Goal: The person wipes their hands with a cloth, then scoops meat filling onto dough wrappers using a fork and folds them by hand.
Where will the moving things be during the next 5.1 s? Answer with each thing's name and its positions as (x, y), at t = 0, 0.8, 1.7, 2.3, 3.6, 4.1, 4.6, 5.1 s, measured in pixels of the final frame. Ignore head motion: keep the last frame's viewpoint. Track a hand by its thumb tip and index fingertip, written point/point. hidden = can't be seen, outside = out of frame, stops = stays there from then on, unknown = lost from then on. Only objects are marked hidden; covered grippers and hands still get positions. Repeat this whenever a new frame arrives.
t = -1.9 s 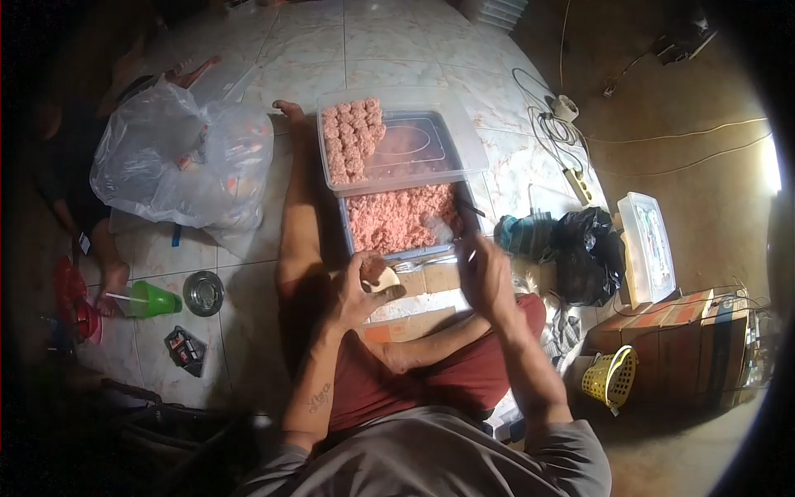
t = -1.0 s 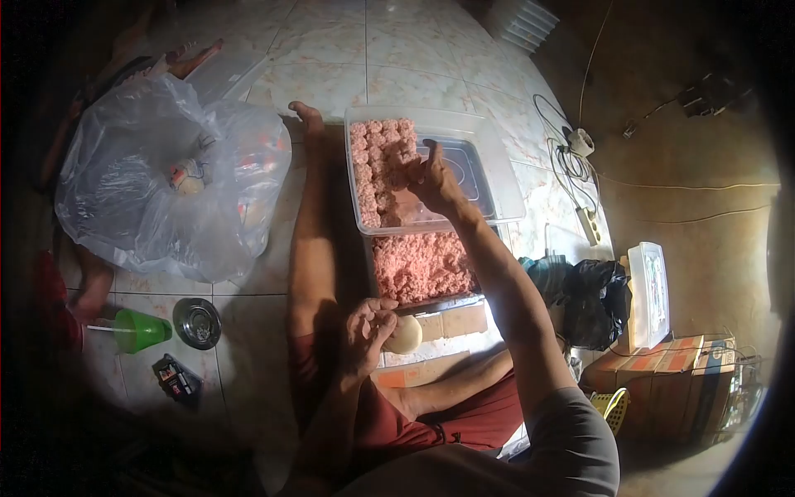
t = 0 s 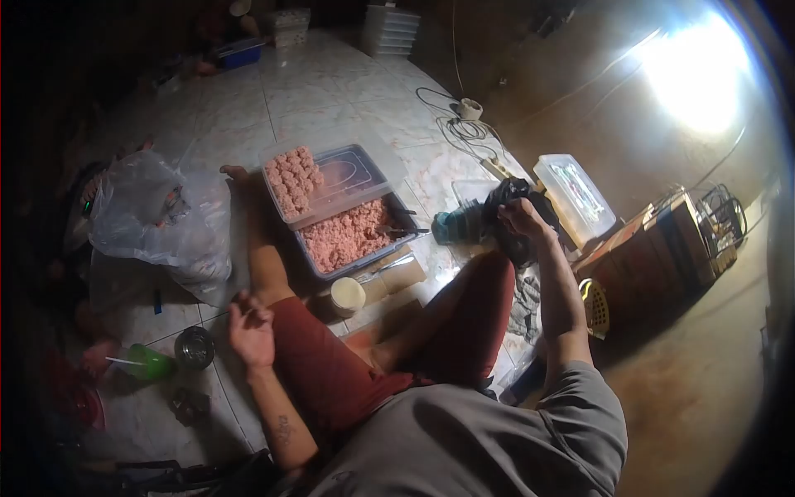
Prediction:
teal checked cloth: (460, 226) (423, 217) (457, 235) (414, 260) (405, 295) (442, 261) (434, 249) (503, 145)
left hand: (228, 307)/(242, 293) (236, 297)/(273, 273) (234, 294)/(271, 270) (234, 305)/(270, 279) (231, 320)/(258, 300) (368, 315)/(358, 316) (394, 312)/(394, 309) (267, 319)/(287, 292)
right hand: (499, 207)/(503, 219) (416, 225)/(416, 215) (451, 250)/(451, 249) (430, 261)/(431, 260) (395, 315)/(401, 303) (442, 254)/(450, 243) (449, 238)/(436, 239) (516, 133)/(519, 141)

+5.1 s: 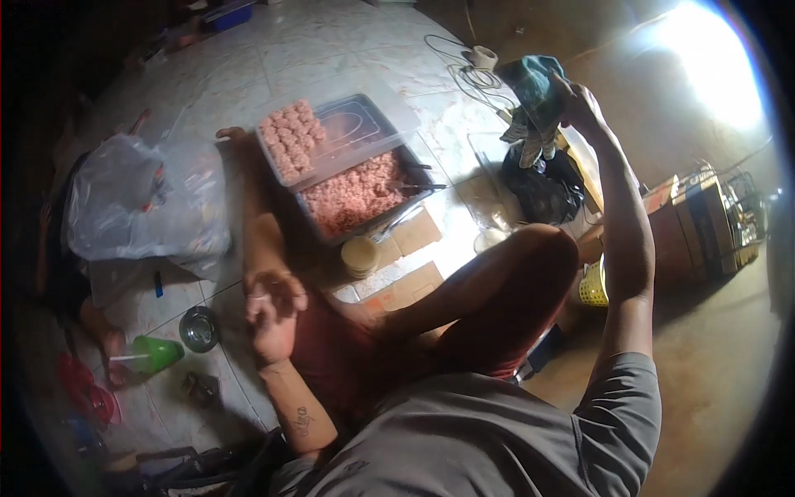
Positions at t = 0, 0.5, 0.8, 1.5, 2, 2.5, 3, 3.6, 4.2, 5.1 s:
teal checked cloth: (534, 97) (549, 85) (583, 41) (430, 163) (453, 117) (470, 189) (439, 240) (426, 259) (429, 239) (429, 239)
left hand: (264, 312)/(285, 275) (198, 326)/(211, 299) (230, 318)/(253, 292) (300, 264)/(321, 260) (311, 163)/(366, 148) (468, 207)/(454, 181) (398, 234)/(405, 226) (441, 272)/(439, 249) (384, 262)/(379, 263) (366, 259)/(361, 257)
right hand: (548, 84)/(549, 93) (565, 73)/(562, 69) (589, 33)/(582, 34) (432, 171)/(430, 158) (469, 111)/(474, 96) (471, 187)/(473, 180) (436, 229)/(436, 225) (434, 250)/(419, 254) (425, 173)/(432, 170) (396, 178)/(396, 178)

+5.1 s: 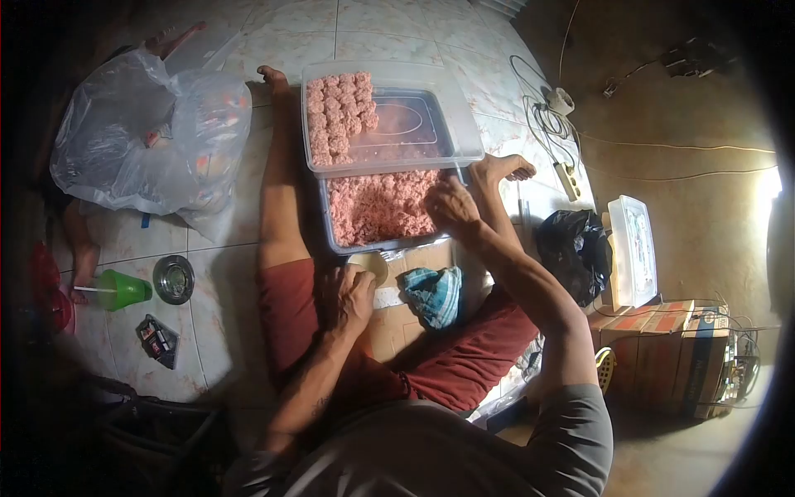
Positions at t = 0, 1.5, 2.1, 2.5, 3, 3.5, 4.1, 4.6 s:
metal fork: hidden (440, 214) (390, 274) (403, 243) (362, 207) (390, 283) (374, 290) (387, 282)
round dough wrapper: (365, 266) (380, 237) (326, 260) (343, 287) (348, 299) (361, 287) (355, 289) (364, 310)
left hand: (372, 281)/(368, 277) (329, 222)/(384, 218) (282, 246)/(331, 227) (307, 266)/(349, 267) (315, 269)/(361, 276) (318, 257)/(374, 258) (316, 256)/(364, 259) (359, 298)/(382, 274)
right hand: (435, 202)/(435, 202) (452, 225)/(448, 218) (424, 293)/(414, 278) (416, 254)/(410, 249) (378, 209)/(379, 209) (423, 290)/(403, 278) (418, 305)/(401, 293) (378, 302)/(374, 287)

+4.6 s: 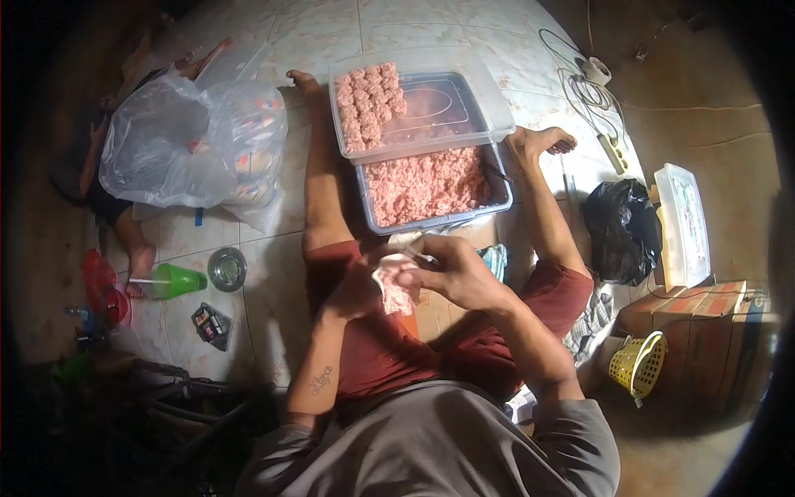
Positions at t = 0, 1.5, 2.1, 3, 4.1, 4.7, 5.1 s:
metal fork: (417, 256) (422, 256) (435, 271) (428, 261) (413, 262) (554, 186) (557, 195)
round dough wrapper: (395, 283) (381, 248) (383, 254) (376, 256) (394, 250) (362, 166) (401, 129)
left hand: (387, 271)/(413, 248) (411, 260)/(393, 242) (411, 268)/(394, 244) (407, 261)/(395, 248) (415, 261)/(402, 248) (385, 183)/(376, 161) (411, 138)/(406, 130)
right hand: (403, 272)/(402, 259) (443, 269)/(435, 267) (442, 291)/(432, 287) (436, 274)/(428, 265) (444, 274)/(439, 267) (552, 203)/(551, 189) (562, 211)/(559, 204)

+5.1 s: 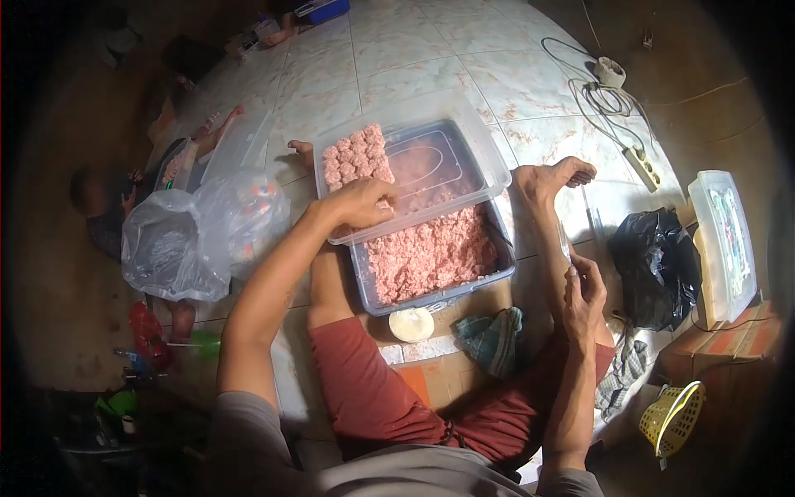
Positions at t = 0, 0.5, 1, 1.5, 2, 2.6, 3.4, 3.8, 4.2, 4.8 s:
metal fork: (566, 252) (540, 258) (399, 318) (393, 350) (387, 341) (414, 333) (421, 279) (426, 261) (427, 285) (396, 323)
round dough wrapper: hidden hidden hidden hidden hidden hidden (402, 324) (385, 337) (381, 298) (381, 312)
left hand: (392, 215)/(389, 205) (393, 274)/(393, 259) (415, 333)/(419, 329) (371, 331)/(381, 333) (374, 331)/(385, 333) (414, 346)/(416, 343) (409, 339)/(403, 336) (375, 336)/(375, 333) (343, 286)/(380, 275) (331, 292)/(384, 285)
right hand: (572, 271)/(570, 262) (546, 280)/(549, 274) (424, 340)/(424, 336) (474, 319)/(453, 318) (445, 321)/(455, 287) (430, 353)/(435, 350) (431, 267)/(436, 270) (438, 266)/(443, 266) (445, 303)/(433, 286) (441, 343)/(419, 326)

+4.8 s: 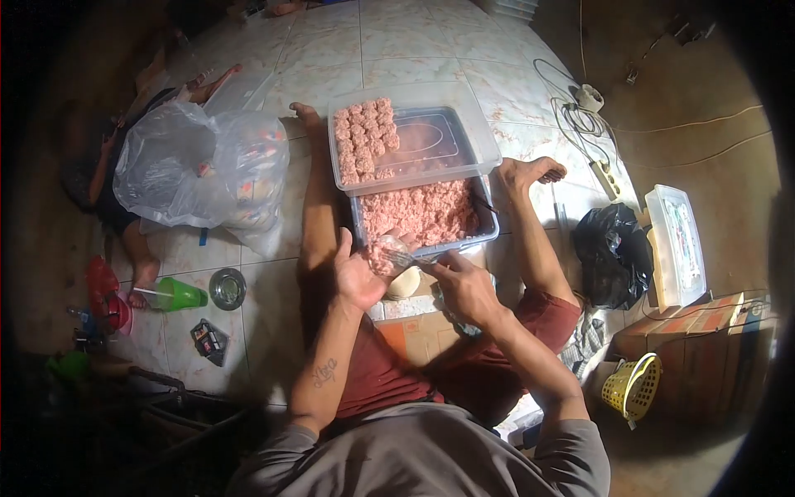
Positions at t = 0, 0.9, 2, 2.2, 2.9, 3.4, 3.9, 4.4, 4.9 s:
metal fork: (406, 258) (445, 241) (418, 265) (415, 257) (411, 278) (414, 271) (425, 283) (420, 291) (425, 291)
round dough wrapper: (384, 255) (369, 256) (389, 272) (387, 265) (393, 279) (405, 301) (396, 273) (402, 280) (381, 261)
left hand: (340, 229)/(391, 228) (321, 232)/(380, 224) (351, 233)/(418, 252) (347, 238)/(409, 245) (356, 242)/(409, 257) (407, 297)/(422, 276) (412, 283)/(404, 265) (431, 287)/(411, 270) (416, 278)/(397, 255)
right hand: (445, 280)/(427, 262) (465, 258)/(464, 251) (453, 284)/(434, 269) (447, 282)/(429, 264) (448, 294)/(429, 279) (415, 289)/(415, 275) (435, 294)/(426, 290) (430, 299)/(423, 297) (428, 310)/(418, 312)

